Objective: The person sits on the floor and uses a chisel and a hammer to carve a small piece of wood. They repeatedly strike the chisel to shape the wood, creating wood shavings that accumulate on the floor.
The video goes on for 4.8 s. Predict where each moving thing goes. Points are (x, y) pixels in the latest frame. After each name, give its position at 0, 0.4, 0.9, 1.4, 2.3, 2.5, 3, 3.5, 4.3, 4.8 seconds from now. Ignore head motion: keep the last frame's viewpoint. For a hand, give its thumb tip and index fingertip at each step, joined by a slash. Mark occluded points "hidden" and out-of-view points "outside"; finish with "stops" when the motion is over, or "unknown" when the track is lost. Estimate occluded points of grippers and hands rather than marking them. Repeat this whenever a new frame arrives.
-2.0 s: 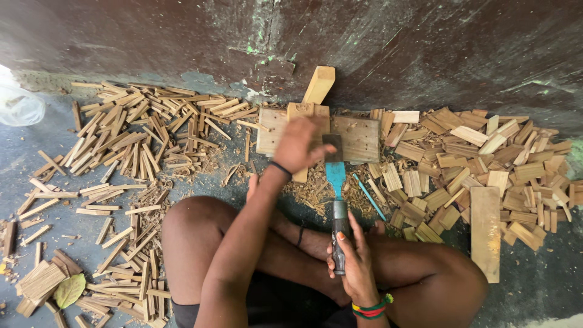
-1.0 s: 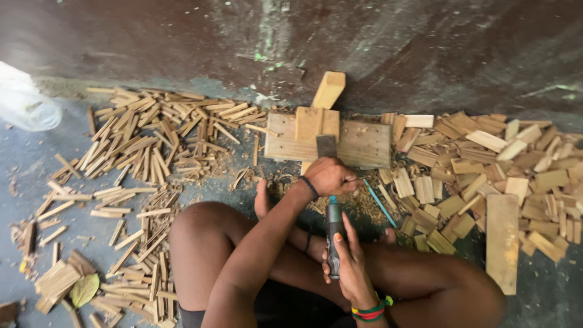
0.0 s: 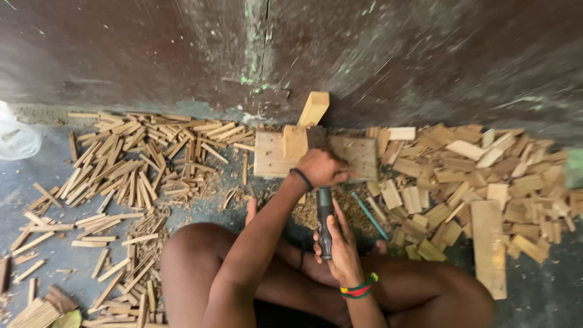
chisel with blue blade and dark handle: (322, 190) (342, 213) (364, 213) (363, 212) (361, 211) (361, 213) (360, 211) (359, 211) (358, 211) (354, 211)
left hand: (353, 177)/(351, 172) (369, 200)/(358, 194) (315, 155)/(304, 145) (310, 154)/(301, 154) (317, 163)/(302, 141) (327, 157)/(311, 126) (322, 139)/(314, 101) (308, 157)/(307, 132) (307, 163)/(307, 140) (308, 158)/(303, 145)
right hand: (331, 218)/(334, 199) (350, 243)/(351, 222) (364, 239)/(370, 222) (361, 238)/(369, 221) (357, 236)/(366, 219) (356, 237)/(367, 220) (355, 237)/(365, 222) (355, 237)/(364, 221) (353, 237)/(363, 222) (350, 238)/(359, 221)

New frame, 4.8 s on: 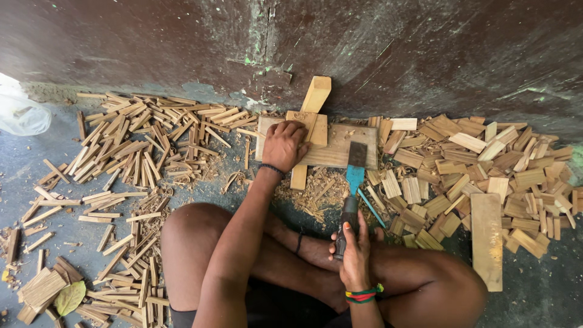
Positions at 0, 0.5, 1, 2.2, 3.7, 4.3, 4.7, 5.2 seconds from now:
chisel with blue blade and dark handle: (352, 199) (351, 198) (336, 184) (341, 202) (329, 210) (321, 174) (326, 172) (340, 202)
left hand: (309, 144)/(304, 131) (308, 146)/(307, 124) (303, 145)/(302, 127) (327, 154)/(314, 116) (354, 188)/(342, 188) (349, 158)/(338, 162) (352, 158)/(355, 156) (371, 188)/(358, 181)
right hand: (346, 224)/(357, 209) (345, 224)/(356, 209) (330, 215)/(346, 196) (342, 229)/(350, 211) (330, 240)/(338, 219) (321, 207)/(331, 190) (327, 203)/(337, 185) (346, 231)/(352, 209)

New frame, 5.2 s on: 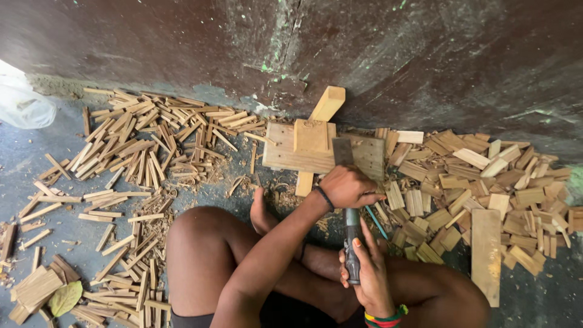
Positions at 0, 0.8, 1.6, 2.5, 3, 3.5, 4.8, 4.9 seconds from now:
chisel with blue blade and dark handle: (351, 211) (341, 204) (334, 185) (376, 208) (373, 207) (371, 205) (335, 211) (335, 211)
left hand: (383, 199)/(369, 192) (366, 191)/(359, 188) (361, 169)/(349, 167) (328, 157)/(326, 141) (328, 154)/(321, 136) (327, 153)/(319, 143) (368, 200)/(357, 189) (367, 198)/(352, 190)
right hand: (356, 241)/(361, 218) (344, 236)/(351, 215) (339, 214)/(347, 194) (364, 238)/(379, 220) (362, 237)/(377, 219) (360, 235)/(375, 218) (343, 241)/(343, 224) (343, 239)/(344, 222)

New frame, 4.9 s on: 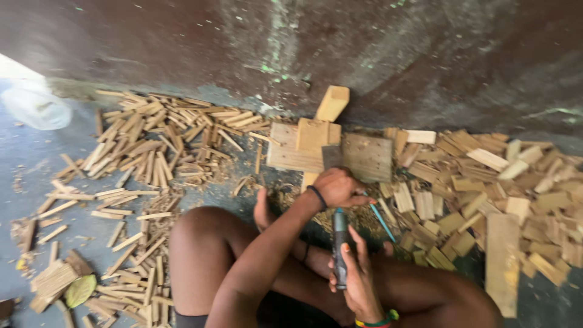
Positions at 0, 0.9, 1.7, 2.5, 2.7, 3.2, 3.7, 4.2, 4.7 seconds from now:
chisel with blue blade and dark handle: (339, 216) (329, 186) (382, 205) (365, 202) (364, 202) (357, 196) (348, 182) stops
small thin wooden stick: (328, 133) hidden (333, 138) (251, 189) (171, 254) outside hidden hidden hidden
left hand: (373, 203)/(357, 194) (364, 171)/(353, 166) (337, 150)/(318, 138) (242, 200)/(238, 192) (165, 268)/(155, 263) outside (105, 267)/(92, 266) (153, 218)/(151, 207) (150, 252)/(145, 242)
right hand: (346, 246)/(349, 227) (331, 212)/(336, 198) (373, 232)/(385, 219) (354, 227)/(367, 215) (353, 223)/(369, 208) (347, 193)/(343, 197) (342, 198)/(341, 203) stops

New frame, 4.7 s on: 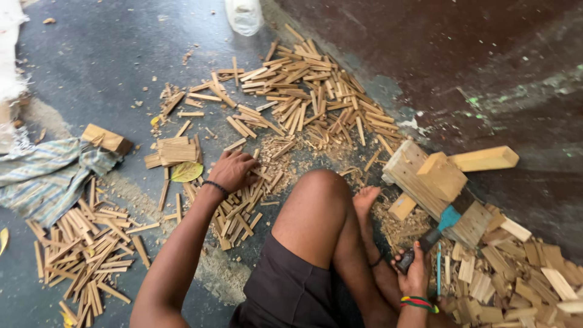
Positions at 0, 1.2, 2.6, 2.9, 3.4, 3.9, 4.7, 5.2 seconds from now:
chisel with blue blade and dark handle: (435, 233) (424, 240) (438, 240) (438, 240) (441, 244) (441, 248) (443, 250) (450, 261)
left hand: (258, 176)/(258, 165) (273, 125)/(278, 124) (454, 191)/(458, 191) (447, 191)/(456, 191) (434, 203)/(459, 180) (443, 208)/(460, 174) (444, 201)/(452, 176) (460, 208)/(471, 172)
right hand: (417, 243)/(414, 244) (409, 244)/(405, 246) (417, 251)/(414, 253) (417, 252)/(415, 254) (419, 254)/(416, 255) (424, 263)/(419, 265) (428, 269)/(424, 266) (436, 285)/(447, 278)

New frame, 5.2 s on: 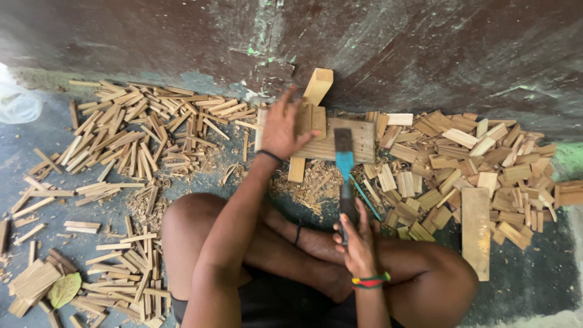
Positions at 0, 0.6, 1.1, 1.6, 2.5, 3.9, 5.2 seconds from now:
chisel with blue blade and dark handle: (346, 186) (332, 199) (333, 199) (332, 199) (327, 199) (330, 179) (319, 176)
left hand: (321, 137)/(306, 100) (356, 193)/(346, 184) (353, 189)/(345, 186) (350, 189)/(343, 185) (351, 184)/(339, 182) (351, 169)/(343, 164) (345, 155)/(330, 154)
right hand: (344, 217)/(355, 201) (345, 231)/(345, 212) (344, 230)/(344, 212) (344, 230)/(343, 212) (338, 229)/(339, 212) (333, 210)/(337, 192) (323, 203)/(328, 187)

